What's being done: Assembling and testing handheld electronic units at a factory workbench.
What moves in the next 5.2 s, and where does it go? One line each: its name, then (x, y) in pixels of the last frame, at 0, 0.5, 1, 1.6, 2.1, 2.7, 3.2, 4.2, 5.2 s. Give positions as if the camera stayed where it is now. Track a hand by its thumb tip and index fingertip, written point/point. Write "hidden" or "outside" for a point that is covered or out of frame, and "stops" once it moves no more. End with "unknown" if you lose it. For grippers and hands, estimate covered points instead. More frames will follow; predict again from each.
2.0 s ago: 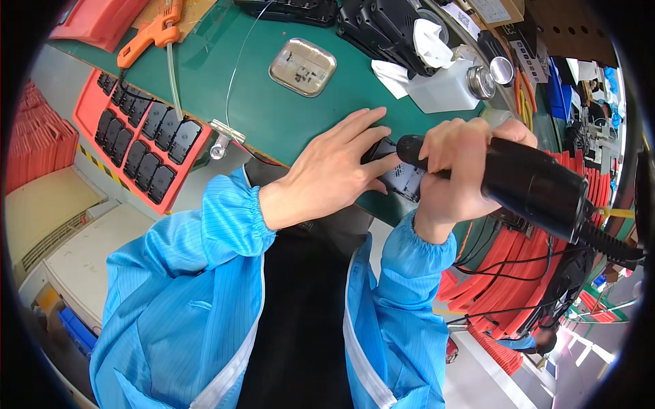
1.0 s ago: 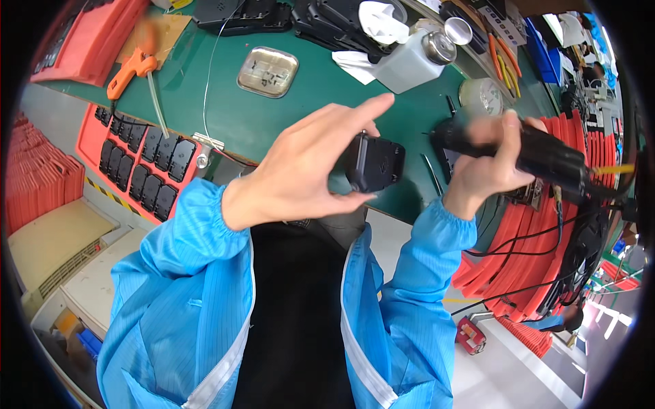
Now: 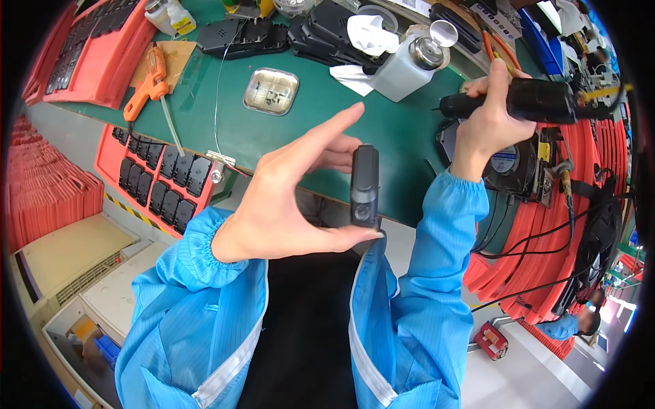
black electric screwdriver: (514, 101) (505, 65) stops
black handheld unit with screen: (364, 187) (349, 176) (341, 162) (284, 113) (286, 117) (294, 118) (291, 109) (264, 105) (110, 89)
small white sticker: hidden hidden hidden (290, 154) (305, 157) (317, 164) (310, 153) hidden hidden
left hand: (364, 232)/(362, 110) (323, 194)/(330, 119) (309, 152)/(329, 99) (290, 121)/(295, 94) (270, 165)/(289, 97) (276, 170)/(294, 97) (266, 137)/(300, 88) (240, 123)/(267, 81) (110, 103)/(104, 79)
right hand: (492, 65)/(507, 66) (391, 186)/(380, 167) (359, 206)/(379, 179) (331, 195)/(335, 182) (321, 162)/(336, 174) (333, 166)/(342, 180) (334, 173)/(339, 184) (472, 116)/(467, 124) (452, 51)/(450, 47)

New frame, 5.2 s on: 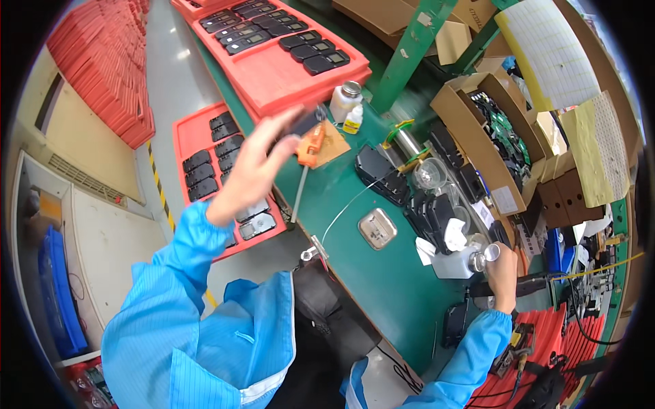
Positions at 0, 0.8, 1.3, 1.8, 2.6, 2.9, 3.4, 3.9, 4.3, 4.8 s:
black handheld unit with screen: (300, 126) (201, 143) (224, 111) (229, 113) hidden hidden hidden hidden hidden hidden
black handheld unit with screen: (326, 62) (326, 62) (326, 62) (326, 62) (326, 62) (326, 62) (326, 62) (329, 54) (308, 63) (340, 283)
left hand: (295, 138)/(297, 109) (196, 152)/(194, 136) (218, 122)/(215, 110) (232, 117)/(235, 107) (207, 105)/(200, 102) (227, 61)/(224, 53) (328, 60)/(305, 53) (324, 48)/(309, 39) (269, 42)/(294, 47) (284, 220)/(330, 234)
right hand: (491, 255)/(491, 252) (494, 259)/(494, 254) (493, 259)/(498, 256) (496, 267)/(497, 263) (483, 269)/(491, 265) (486, 267)/(491, 264) (493, 254)/(494, 245) (504, 263)/(503, 253) (342, 353)/(346, 338) (388, 339)/(387, 333)

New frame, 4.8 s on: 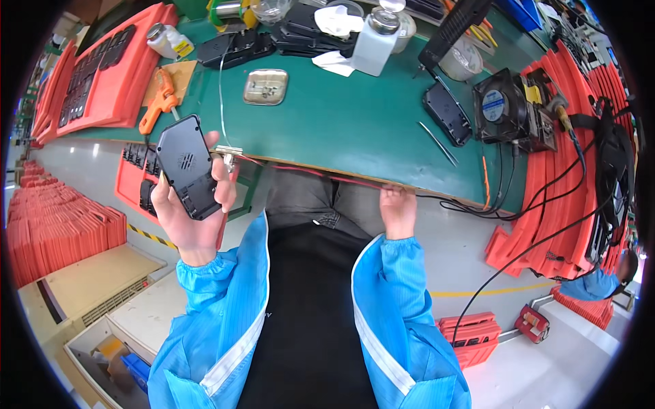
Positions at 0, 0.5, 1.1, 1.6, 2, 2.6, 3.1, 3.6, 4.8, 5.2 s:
black electric screwdriver: (452, 29) (452, 29) (452, 29) (452, 29) (452, 29) (452, 29) (452, 29) (452, 29) (452, 29) (470, 36)
black handheld unit with screen: (188, 167) (276, 119) (320, 102) (325, 106) (328, 107) (365, 141) (365, 143) (366, 144) (346, 159) (370, 144)
yellow-green test power plug with red lead: hidden hidden (342, 148) (338, 161) (336, 166) hidden hidden hidden hidden hidden
left hand: (150, 166)/(207, 136) (221, 111)/(309, 111) (271, 91)/(352, 94) (285, 105)/(351, 100) (294, 112)/(347, 96) (335, 116)/(355, 112) (338, 118)/(357, 112) (345, 120)/(358, 101) (363, 195)/(354, 135) (365, 170)/(369, 122)
right hand: (410, 182)/(403, 178) (411, 197)/(405, 202) (346, 171)/(364, 144) (337, 175)/(349, 157) (335, 179)/(339, 160) (366, 160)/(362, 136) (367, 165)/(361, 139) (359, 174)/(360, 142) (412, 206)/(408, 201) (453, 10)/(470, 12)

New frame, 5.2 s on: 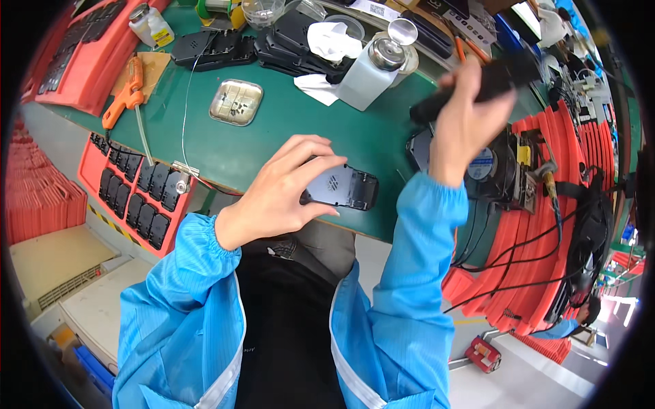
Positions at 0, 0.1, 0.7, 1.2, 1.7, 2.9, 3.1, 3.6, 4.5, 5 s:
black electric screwdriver: (479, 87) (493, 113) (458, 194) (441, 183) (433, 184) (417, 202) (419, 208) (426, 211) (392, 198) (389, 206)
left hand: (328, 211)/(341, 162) (325, 207)/(340, 160) (313, 205)/(334, 159) (315, 205)/(333, 159) unknown
right hand: (466, 53)/(483, 56) (498, 83)/(494, 74) (552, 284)/(505, 149) (534, 251)/(485, 123) (458, 157)/(472, 128) (520, 242)/(522, 179) (517, 245)/(523, 185) (488, 232)/(503, 176) (445, 197)/(468, 179) (450, 202)/(467, 185)

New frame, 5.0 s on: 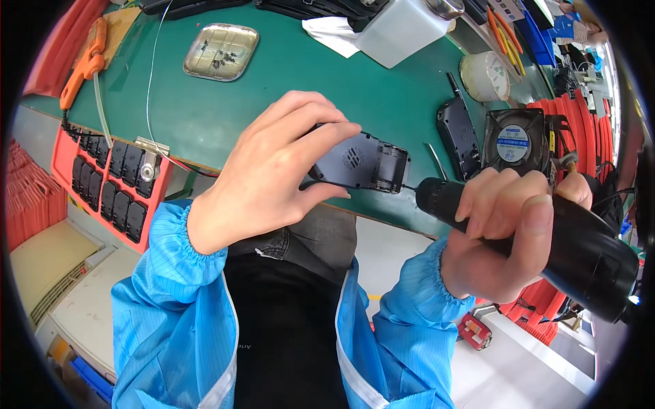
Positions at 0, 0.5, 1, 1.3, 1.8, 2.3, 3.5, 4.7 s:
black electric screwdriver: (532, 231) (536, 242) (530, 168) (524, 147) (520, 149) (529, 158) (520, 231) (512, 250)
black handheld unit with screen: (358, 161) (366, 164) (366, 164) (354, 159) (356, 162) (350, 159) (351, 160) (345, 161)
left hand: (329, 192)/(355, 132) (363, 189)/(371, 168) (225, 67)/(217, 49) (342, 191)/(355, 129) (339, 194)/(357, 133) (342, 182)/(354, 130) (336, 192)/(362, 129) (339, 199)/(363, 147)
right hand: (552, 211)/(556, 186) (610, 288)/(615, 224) (570, 145)/(565, 87) (545, 113)/(542, 60) (517, 76)/(515, 51) (569, 115)/(555, 59) (536, 238)/(561, 144) (557, 270)/(576, 196)

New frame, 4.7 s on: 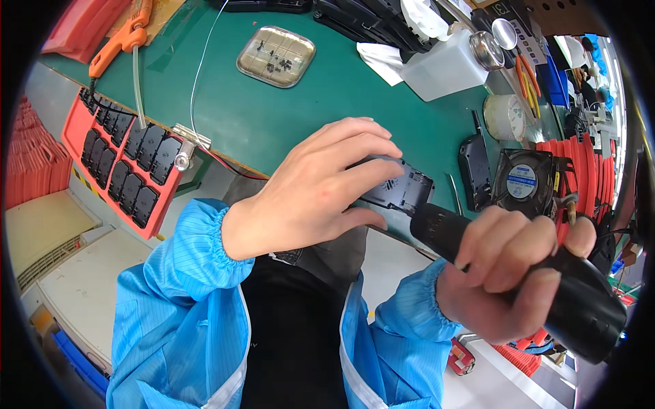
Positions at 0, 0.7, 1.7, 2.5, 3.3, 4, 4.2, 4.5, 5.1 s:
black electric screwdriver: (522, 268) (538, 210) (518, 165) (540, 220) (514, 249) (497, 251) (499, 254) (510, 256) (546, 241)
left hand: (366, 215)/(399, 171) (293, 84)/(299, 63) (354, 216)/(378, 174) (364, 172)/(365, 154) (359, 205)/(399, 152) (353, 200)/(399, 155) (353, 201)/(400, 155) (350, 206)/(371, 169) (308, 107)/(310, 89)
right hand: (553, 282)/(570, 232) (590, 224)/(598, 140) (498, 80)/(516, 66) (617, 248)/(620, 164) (535, 264)/(567, 167) (490, 232)/(529, 207) (499, 232)/(534, 207) (556, 277)/(573, 199) (593, 256)/(598, 202)

